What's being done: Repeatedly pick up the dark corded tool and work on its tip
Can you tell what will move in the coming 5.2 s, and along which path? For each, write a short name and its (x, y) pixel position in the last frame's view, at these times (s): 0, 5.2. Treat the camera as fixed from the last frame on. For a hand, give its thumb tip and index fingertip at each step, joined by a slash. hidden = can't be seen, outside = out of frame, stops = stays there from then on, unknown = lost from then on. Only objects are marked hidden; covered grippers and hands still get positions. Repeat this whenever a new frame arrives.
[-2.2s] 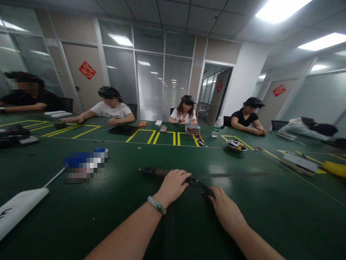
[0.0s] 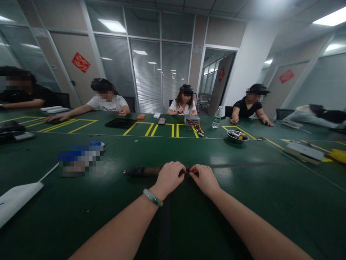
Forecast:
left hand: (184, 174)/(185, 172) (195, 193)/(198, 178)

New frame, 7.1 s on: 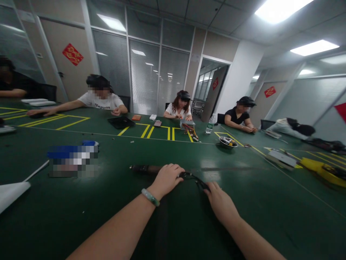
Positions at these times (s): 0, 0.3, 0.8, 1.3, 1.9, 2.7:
right hand: (206, 190)/(205, 185) (200, 169)/(198, 169) (193, 175)/(193, 177) (188, 177)/(188, 178) stops

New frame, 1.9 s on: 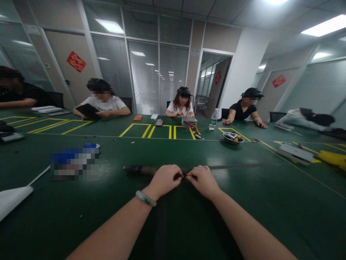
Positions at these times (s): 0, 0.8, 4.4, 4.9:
dark corded electric screwdriver: (153, 171) (153, 172) (290, 179) (290, 179)
right hand: (189, 177)/(189, 178) (187, 177)/(188, 179) (154, 193)/(150, 180) (155, 193)/(151, 182)

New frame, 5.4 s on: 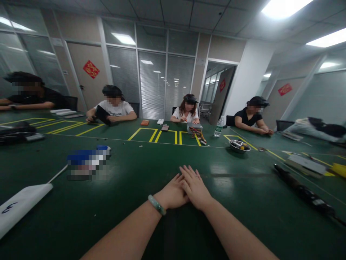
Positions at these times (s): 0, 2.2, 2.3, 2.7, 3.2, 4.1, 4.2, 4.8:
dark corded electric screwdriver: (301, 190) hidden (232, 183) (157, 180) (157, 179) (164, 177) stops

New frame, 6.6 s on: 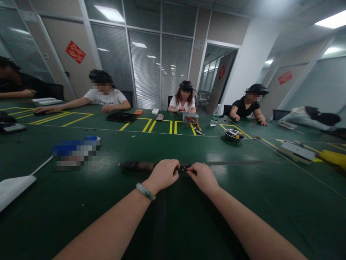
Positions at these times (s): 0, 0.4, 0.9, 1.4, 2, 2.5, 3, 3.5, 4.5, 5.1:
dark corded electric screwdriver: (150, 167) (150, 167) (148, 167) (148, 167) (146, 166) (143, 167) (141, 167) (142, 167) (283, 185) (280, 185)
left hand: (177, 171)/(179, 170) (177, 172)/(179, 169) (177, 171)/(179, 170) (178, 171)/(178, 171) (178, 171)/(178, 170) (177, 171)/(177, 170) (177, 171)/(177, 170) (178, 171)/(179, 168) (184, 183)/(188, 169) (184, 183)/(188, 168)
right hand: (189, 172)/(188, 172) (187, 172)/(187, 172) (186, 172)/(186, 172) (185, 170)/(185, 171) (196, 163)/(196, 163) (191, 170)/(189, 171) (184, 169)/(182, 170) (186, 167)/(183, 168) unknown

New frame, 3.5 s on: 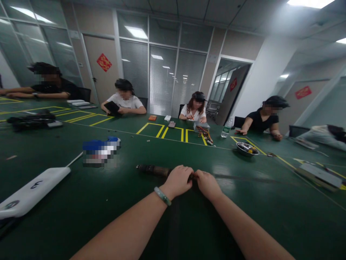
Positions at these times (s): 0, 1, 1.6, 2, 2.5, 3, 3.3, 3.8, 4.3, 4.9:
dark corded electric screwdriver: (164, 172) (304, 209) (301, 208) (292, 195) (272, 189) (229, 172) (187, 167) (174, 171) (175, 173) (175, 174)
left hand: (192, 180)/(193, 177) (199, 192)/(201, 179) (198, 193)/(201, 178) (199, 193)/(201, 174) (200, 193)/(199, 169) (199, 192)/(199, 168) (198, 188)/(200, 165) (193, 180)/(196, 165) (193, 180)/(195, 171) (189, 185)/(192, 178)

